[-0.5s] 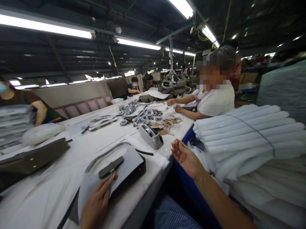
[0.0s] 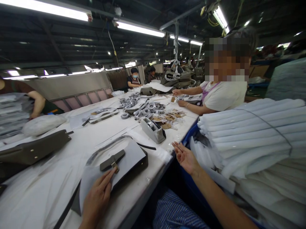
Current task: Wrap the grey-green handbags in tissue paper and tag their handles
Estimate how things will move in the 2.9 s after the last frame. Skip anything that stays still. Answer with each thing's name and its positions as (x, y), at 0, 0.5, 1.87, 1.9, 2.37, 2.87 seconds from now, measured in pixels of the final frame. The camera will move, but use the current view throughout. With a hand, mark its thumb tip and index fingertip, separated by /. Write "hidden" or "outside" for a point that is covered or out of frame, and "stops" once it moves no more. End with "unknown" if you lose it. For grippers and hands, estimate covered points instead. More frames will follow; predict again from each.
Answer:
right hand: (180, 144)/(177, 141) (178, 139)/(172, 139) (170, 147)/(170, 146) (170, 147)/(170, 146) (170, 143)/(169, 142) (158, 176)/(148, 171)

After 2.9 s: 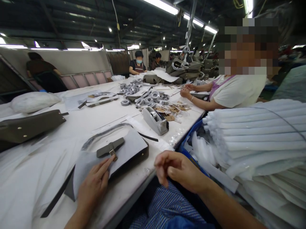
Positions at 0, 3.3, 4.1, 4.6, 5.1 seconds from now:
grey-green handbag with gold clasp: (112, 153) (111, 157) (111, 157) (107, 159) (112, 155)
white tissue paper sheet: (114, 156) (109, 159) (112, 158) (103, 164) (109, 159)
left hand: (107, 169)/(113, 156) (48, 211)/(56, 204) (99, 198)/(101, 193) unknown
right hand: (171, 176)/(157, 168) (100, 152)/(92, 145) stops

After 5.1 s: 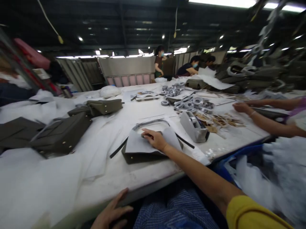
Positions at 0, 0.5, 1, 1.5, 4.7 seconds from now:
grey-green handbag with gold clasp: (152, 141) (153, 143) (153, 146) (153, 144) (154, 147)
white tissue paper sheet: (147, 144) (151, 146) (154, 150) (154, 148) (166, 154)
left hand: (123, 222)/(128, 214) (143, 159)/(146, 146) (144, 159)/(154, 151) (149, 160)/(155, 149) unknown
right hand: (145, 137)/(141, 131) (145, 138)/(141, 131) (147, 132)/(141, 129) (164, 155)/(155, 148) unknown

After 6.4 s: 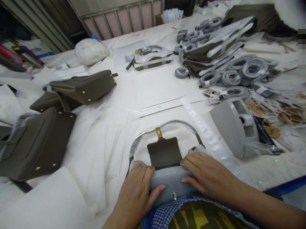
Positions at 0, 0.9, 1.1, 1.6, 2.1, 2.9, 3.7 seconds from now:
grey-green handbag with gold clasp: (168, 170) (168, 170) (167, 169) (167, 163) (168, 164) (168, 159) (169, 161)
white tissue paper sheet: (171, 183) (171, 179) (174, 179) (178, 183) (178, 190) (174, 196) (174, 196)
left hand: (163, 184)/(156, 172) (160, 173)/(163, 164) (171, 200)/(170, 176) (173, 215)/(176, 187) (173, 222)/(171, 186) (166, 223)/(169, 209) outside/(184, 225)
right hand: (180, 177)/(184, 169) (176, 164)/(176, 156) (176, 164)/(177, 157) (172, 155)/(168, 144) (176, 193)/(164, 193) (181, 201)/(171, 204) (174, 201)/(174, 201)

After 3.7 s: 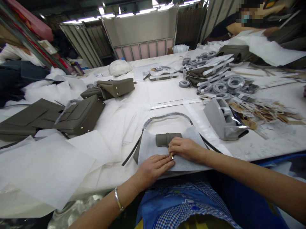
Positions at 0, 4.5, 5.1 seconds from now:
white foam roll: hidden (189, 189) (175, 180)
left hand: (166, 168)/(176, 162) (163, 166)/(177, 161) (164, 167)/(175, 156)
right hand: (171, 152)/(171, 155) (206, 192)/(196, 183) (191, 166)/(185, 162)

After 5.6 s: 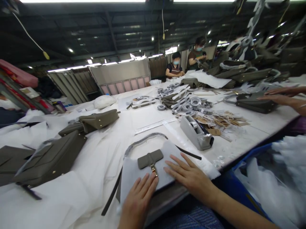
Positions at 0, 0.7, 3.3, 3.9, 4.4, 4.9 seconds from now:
flat white foam strip: hidden hidden hidden (299, 183) (150, 167) (149, 171)
right hand: (177, 177)/(166, 172) (173, 171)/(164, 166) unknown

